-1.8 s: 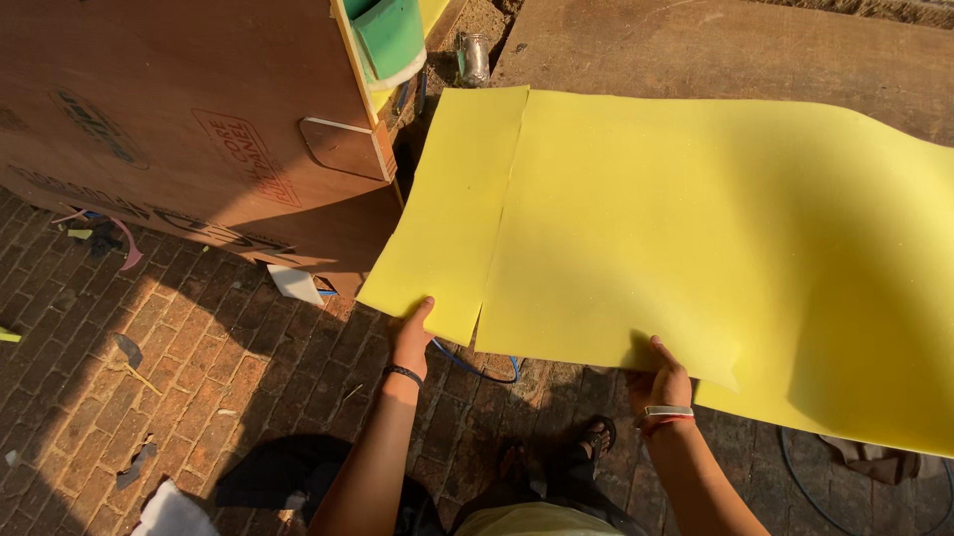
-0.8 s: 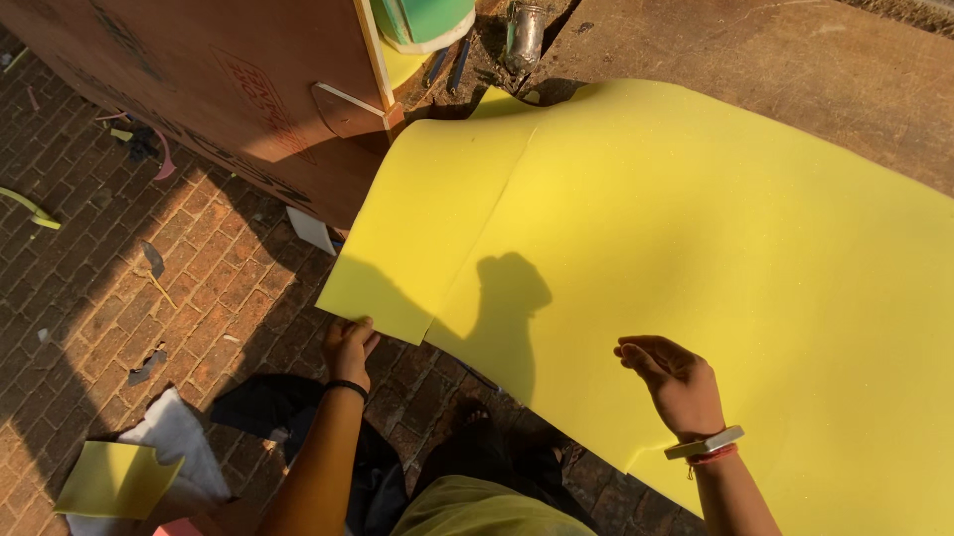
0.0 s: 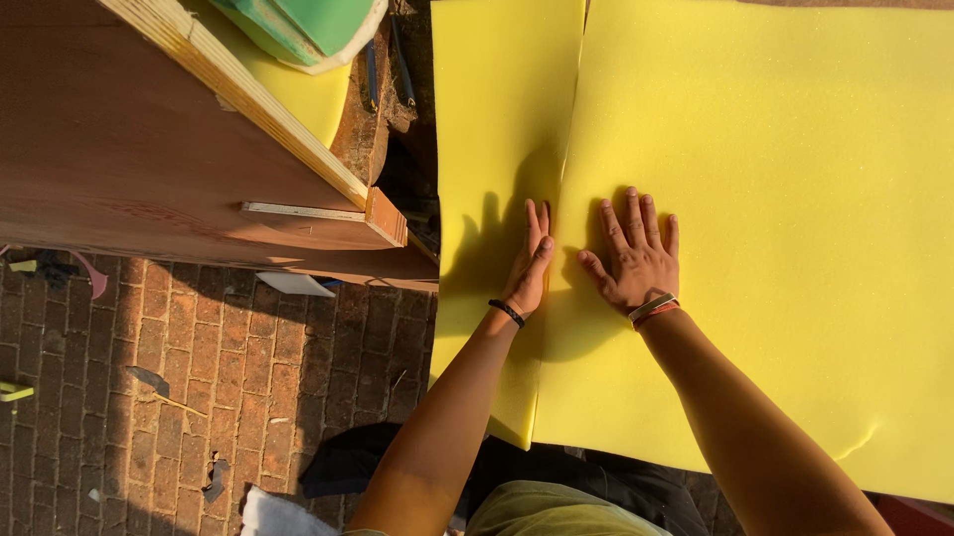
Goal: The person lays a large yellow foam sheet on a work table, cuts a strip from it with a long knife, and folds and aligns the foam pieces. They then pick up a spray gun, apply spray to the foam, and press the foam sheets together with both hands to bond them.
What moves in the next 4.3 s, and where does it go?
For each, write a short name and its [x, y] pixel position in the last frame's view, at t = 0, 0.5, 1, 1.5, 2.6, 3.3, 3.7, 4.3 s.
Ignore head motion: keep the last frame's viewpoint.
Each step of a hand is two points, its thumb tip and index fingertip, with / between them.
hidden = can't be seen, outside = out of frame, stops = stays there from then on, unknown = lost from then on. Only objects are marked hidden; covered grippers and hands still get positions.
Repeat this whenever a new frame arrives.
large yellow foam sheet with a seamed end strip: [738, 238] [738, 238] [738, 238] [738, 238] [738, 238] [732, 202] [735, 202] [738, 218]
metal spray gun with blue hose: outside outside outside outside outside outside [465, 2] outside
left hand: [546, 235]/[526, 199] [520, 237]/[522, 205] [518, 276]/[524, 244] [550, 180]/[539, 144] [518, 173]/[495, 131] [547, 159]/[533, 131] [486, 65]/[450, 67] [478, 56]/[459, 42]
right hand: [581, 253]/[607, 199] [582, 259]/[610, 206] [580, 259]/[608, 206] [585, 260]/[610, 205] [580, 255]/[603, 200] [570, 227]/[612, 176] [565, 192]/[567, 192] [567, 193]/[564, 192]

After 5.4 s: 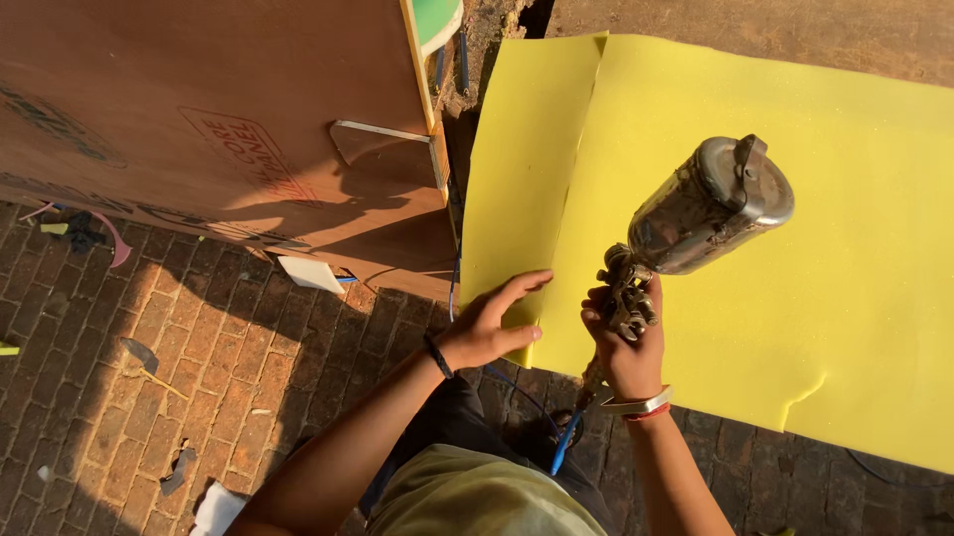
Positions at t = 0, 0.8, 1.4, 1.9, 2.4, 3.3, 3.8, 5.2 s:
large yellow foam sheet with a seamed end strip: [738, 238] [738, 238] [738, 238] [738, 238] [738, 238] [673, 266] [664, 291] [677, 282]
metal spray gun with blue hose: [678, 238] [575, 281] [572, 275] [580, 277] [585, 283] [610, 347] [617, 412] [575, 382]
left hand: [531, 331]/[543, 274] [545, 307]/[570, 266] [542, 308]/[573, 272] [541, 306]/[570, 270] [538, 304]/[566, 270] [537, 277]/[519, 273] [487, 282]/[488, 277] [556, 324]/[570, 268]
right hand: [588, 308]/[618, 266] [538, 327]/[579, 327] [542, 322]/[577, 317] [545, 327]/[583, 324] [545, 332]/[584, 327] [564, 375]/[600, 365] [563, 416]/[601, 408] [518, 410]/[553, 404]

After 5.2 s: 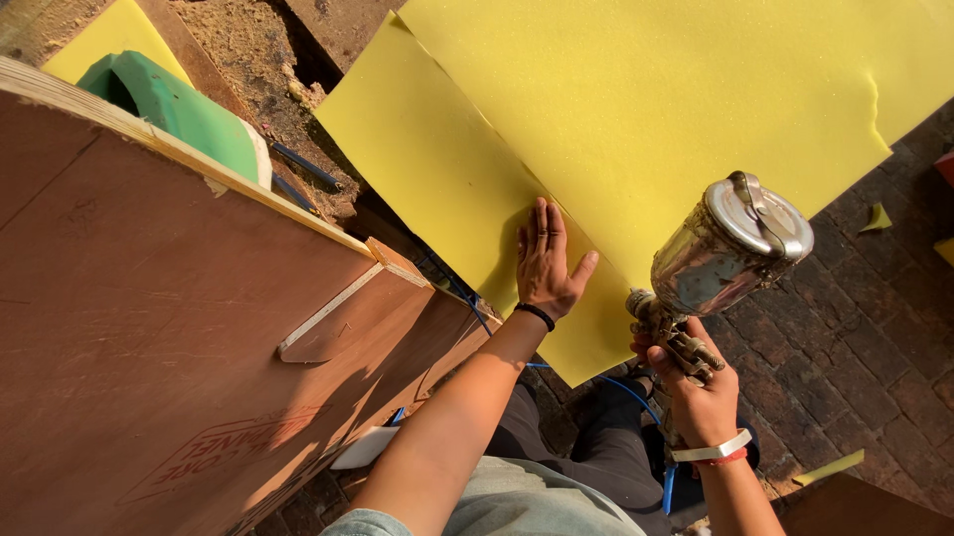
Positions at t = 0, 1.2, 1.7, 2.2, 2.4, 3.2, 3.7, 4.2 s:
metal spray gun with blue hose: [704, 278] [723, 278] [715, 273] [716, 246] [702, 243] [707, 248] [739, 234] [727, 221]
left hand: [590, 254]/[550, 201] [552, 228]/[566, 203] [536, 218]/[549, 195] [556, 267]/[553, 233] [554, 269]/[556, 221] [535, 177]/[515, 190] [527, 159]/[517, 206] [538, 175]/[523, 219]
right hand: [656, 351]/[671, 313] [665, 346]/[674, 314] [654, 342]/[666, 308] [653, 323]/[664, 289] [642, 322]/[653, 288] [650, 324]/[663, 288] [677, 312]/[686, 279] [676, 299]/[680, 266]

